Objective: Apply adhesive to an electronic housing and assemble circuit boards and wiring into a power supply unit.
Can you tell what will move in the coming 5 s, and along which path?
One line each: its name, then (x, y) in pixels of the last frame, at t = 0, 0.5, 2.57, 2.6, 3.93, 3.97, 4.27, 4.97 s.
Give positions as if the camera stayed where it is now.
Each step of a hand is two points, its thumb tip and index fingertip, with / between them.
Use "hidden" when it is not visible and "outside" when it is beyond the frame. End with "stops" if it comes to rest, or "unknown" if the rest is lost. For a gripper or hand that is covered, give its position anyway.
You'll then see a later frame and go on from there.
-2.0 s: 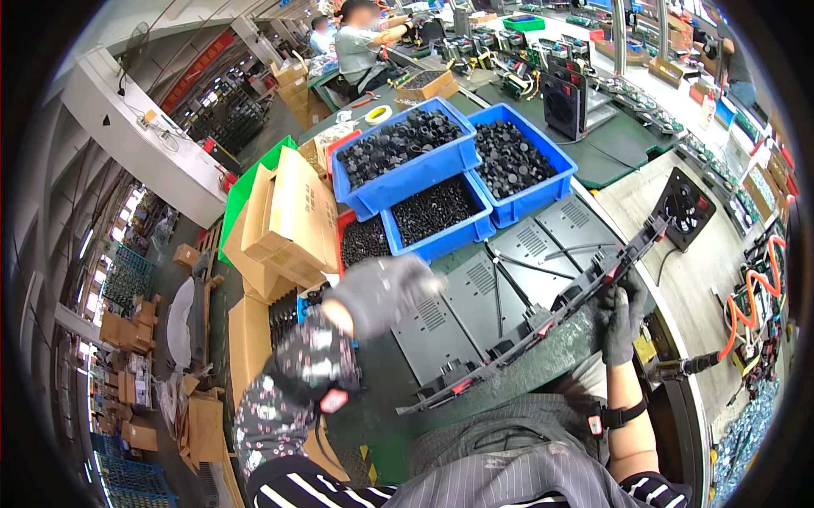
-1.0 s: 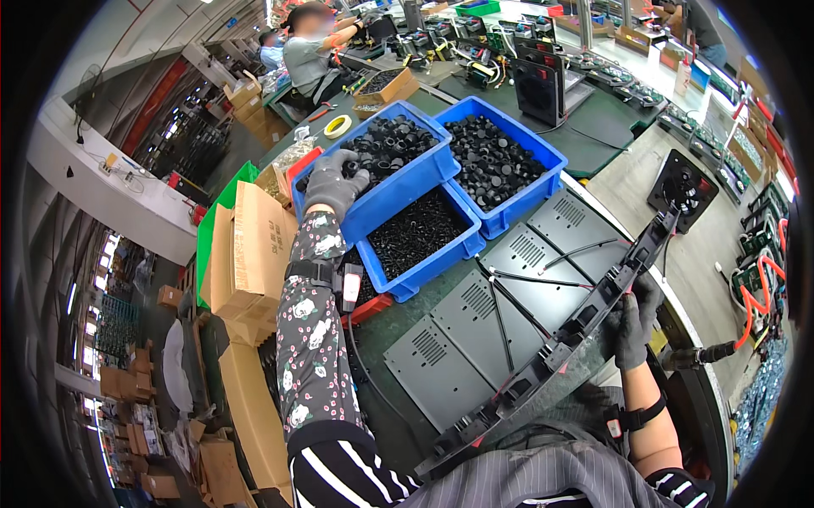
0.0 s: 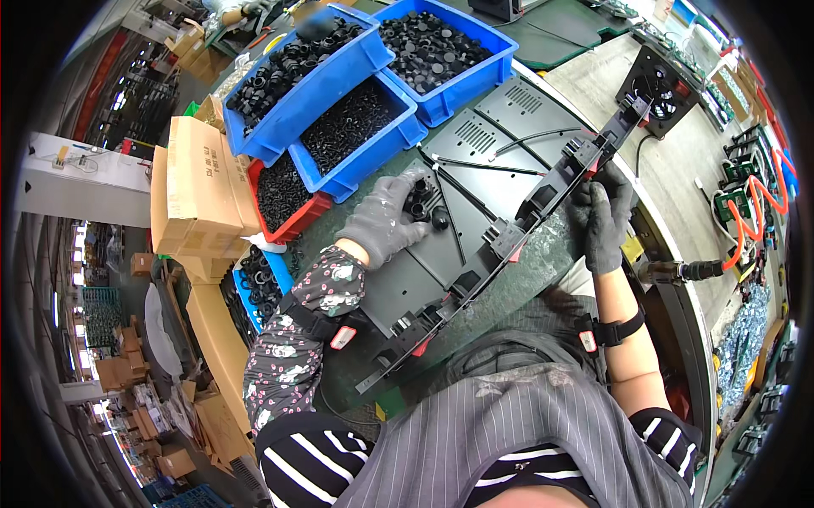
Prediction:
gray metal housing panel with fan and red switch: (560, 127) (560, 127) (560, 127) (560, 127) (560, 127) (560, 127) (568, 130) (577, 147)
black plastic cable gland: hidden hidden (569, 155) (568, 156) (637, 176) (637, 167) (615, 140) (619, 148)
black plastic cable gland: (422, 192) (407, 206) (407, 206) (407, 206) (407, 206) (407, 206) hidden hidden
black plastic lock nut: hidden hidden hidden hidden (528, 123) (537, 115) (590, 124) hidden
left hand: (426, 232)/(420, 171) (307, 55)/(291, 48) (264, 305)/(261, 300) (265, 304)/(261, 301) (541, 129)/(539, 126) (551, 117)/(550, 116) (596, 125)/(597, 124) (612, 128)/(602, 129)
right hand: (600, 185)/(606, 164) (601, 186)/(606, 164) (559, 170)/(577, 131) (559, 170)/(576, 131) (634, 197)/(644, 169) (633, 186)/(643, 160) (609, 154)/(623, 134) (615, 147)/(624, 143)

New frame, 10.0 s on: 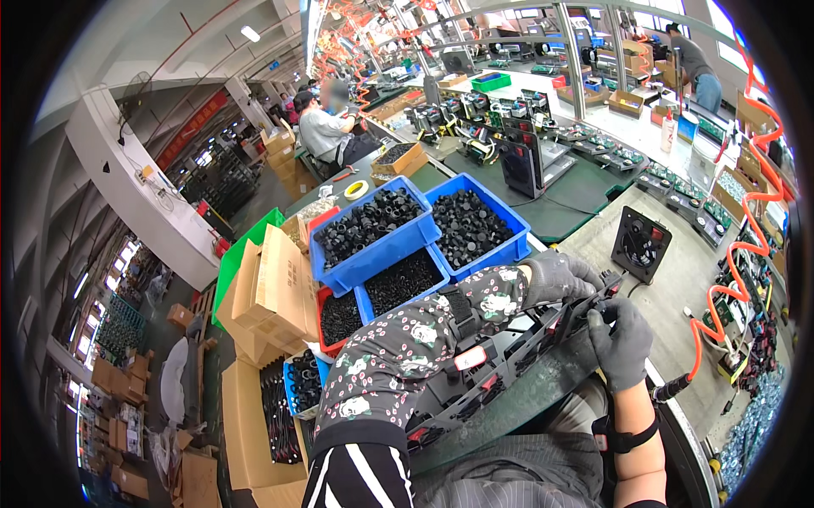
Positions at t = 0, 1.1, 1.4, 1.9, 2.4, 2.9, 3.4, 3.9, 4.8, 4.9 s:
gray metal housing panel with fan and red switch: (585, 305) (589, 304) (584, 304) (582, 309) (587, 304) (585, 298) (581, 298) (586, 291) (572, 295) (576, 295)
left hand: (588, 294)/(593, 289) (591, 299)/(597, 290) (589, 298)/(596, 290) (588, 297)/(598, 292) (593, 294)/(597, 288) (590, 288)/(594, 286) (583, 292)/(590, 289) (582, 292)/(590, 285) (566, 286)/(570, 275) (531, 287)/(530, 271)
right hand: (595, 311)/(608, 307) (593, 313)/(603, 308) (597, 302)/(607, 301) (590, 309)/(607, 302) (590, 307)/(610, 305) (588, 297)/(587, 310) (587, 309)/(602, 305) (580, 299)/(594, 305) (586, 311)/(586, 314) (596, 325)/(590, 326)

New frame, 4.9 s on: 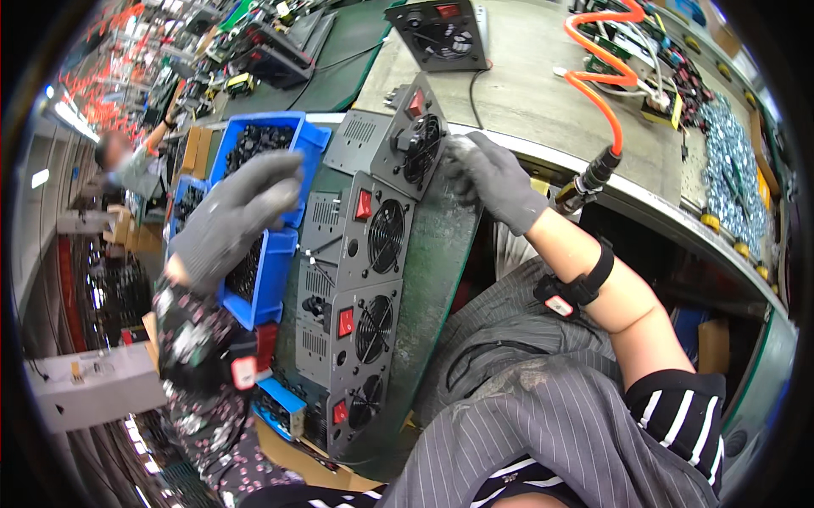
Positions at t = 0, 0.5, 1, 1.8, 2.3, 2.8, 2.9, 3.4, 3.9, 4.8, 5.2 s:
gray metal housing panel with fan and red switch: (359, 229) (359, 229) (359, 229) (359, 229) (359, 229) (359, 229) (359, 229) (359, 229) (359, 229) (348, 234) (361, 248)
black plastic cable gland: (404, 141) (404, 141) (401, 118) stops
black plastic cable gland: (320, 309) (320, 309) (320, 309) (320, 309) (323, 305) (310, 343) (303, 357) (339, 294) (413, 205) (380, 228) (388, 235)
black plastic lock nut: hidden hidden hidden hidden hidden hidden hidden hidden hidden (349, 236) (365, 227)
left hand: (297, 195)/(303, 169) (302, 362)/(294, 339) (324, 152)/(330, 132) (312, 230)/(318, 197) (318, 321)/(307, 300) (297, 366)/(310, 325) (298, 386)/(298, 339) (274, 409)/(272, 407) (261, 413)/(259, 415) (353, 247)/(362, 227) (365, 233)/(374, 215)
right hand: (442, 155)/(444, 155) (445, 115)/(449, 100) (387, 123)/(423, 115) (445, 140)/(448, 138) (483, 178)/(483, 170) (337, 357)/(292, 322) (319, 368)/(283, 338) (348, 317)/(322, 265) (410, 229)/(400, 191) (368, 252)/(381, 221) (382, 253)/(389, 219)

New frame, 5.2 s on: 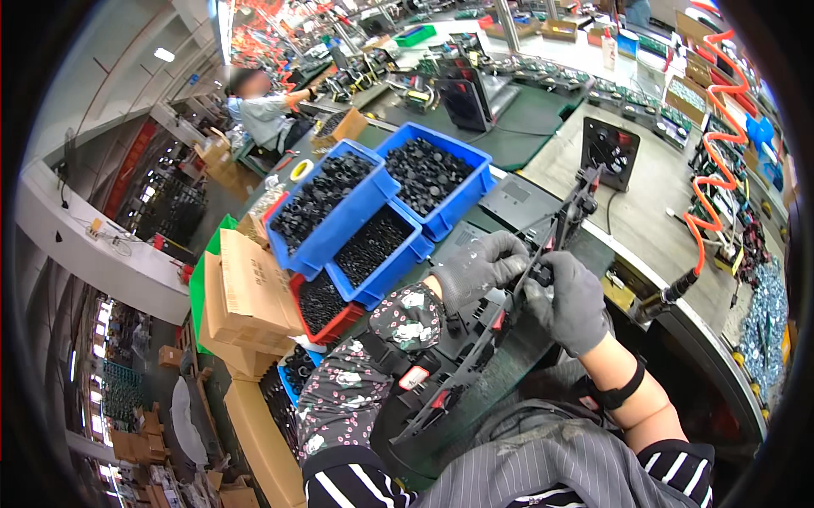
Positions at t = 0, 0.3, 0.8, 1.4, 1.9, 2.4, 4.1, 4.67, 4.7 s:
gray metal housing panel with fan and red switch: (519, 273) (514, 268) (516, 269) (521, 267) (517, 258) (513, 259) (516, 256) (507, 264) (509, 264)
left hand: (526, 264)/(527, 258) (520, 271)/(529, 252) (523, 267)/(533, 255) (519, 270)/(528, 259) (505, 263)/(516, 248) (504, 256)/(513, 240) (511, 245)/(519, 239) stops
right hand: (531, 284)/(547, 263) (526, 275)/(544, 266) (529, 282)/(547, 264) (532, 282)/(547, 272) (524, 275)/(541, 273) (526, 280)/(548, 272) (524, 265)/(540, 270) (523, 261)/(517, 258) (527, 259)/(520, 259)

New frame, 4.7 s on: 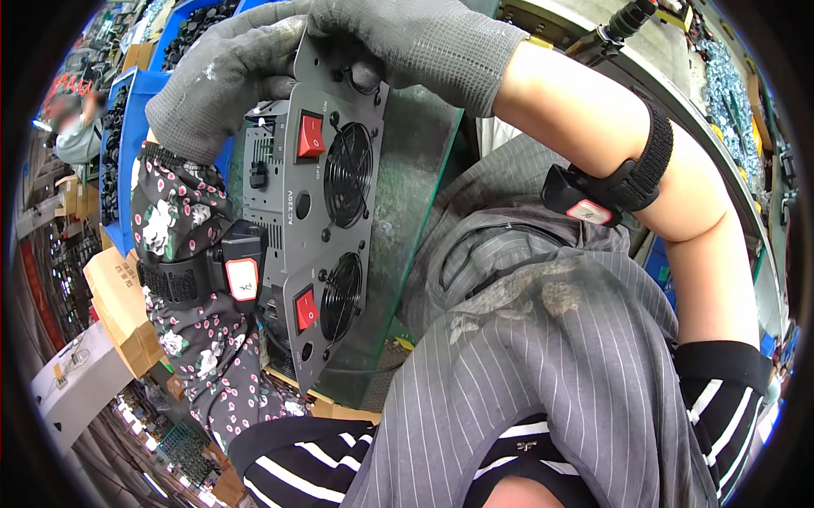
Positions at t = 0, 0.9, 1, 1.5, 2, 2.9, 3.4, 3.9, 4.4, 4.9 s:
gray metal housing panel with fan and red switch: (299, 171) (299, 171) (288, 167) (298, 156) (298, 156) (298, 156) (298, 156) (322, 149) (313, 156) (298, 160)
gray metal housing panel with fan and red switch: (295, 295) (288, 275) (291, 261) (309, 271) stops
black plastic cable gland: (337, 48) outside stops
black plastic cable gland: (274, 176) (274, 176) (274, 176) (274, 176) (266, 146) (394, 44) (428, 59) (352, 134) (327, 139) (316, 144)
left hand: (286, 24)/(310, 17) (336, 339)/(306, 297) (378, 327)/(340, 293) (349, 251)/(320, 214) (281, 119)/(275, 101) (224, 323)/(228, 329) (194, 361)/(204, 361) (303, 166)/(295, 147) (304, 168)/(302, 141) (282, 154)/(292, 140)
right hand: (324, 28)/(323, 37) (423, 66)/(417, 94) (423, 64)/(418, 92) (442, 51)/(432, 76) (403, 95)/(382, 53) (440, 39)/(416, 9) (431, 92)/(417, 49) (367, 155)/(357, 107) (342, 164)/(341, 110) (311, 165)/(336, 110)

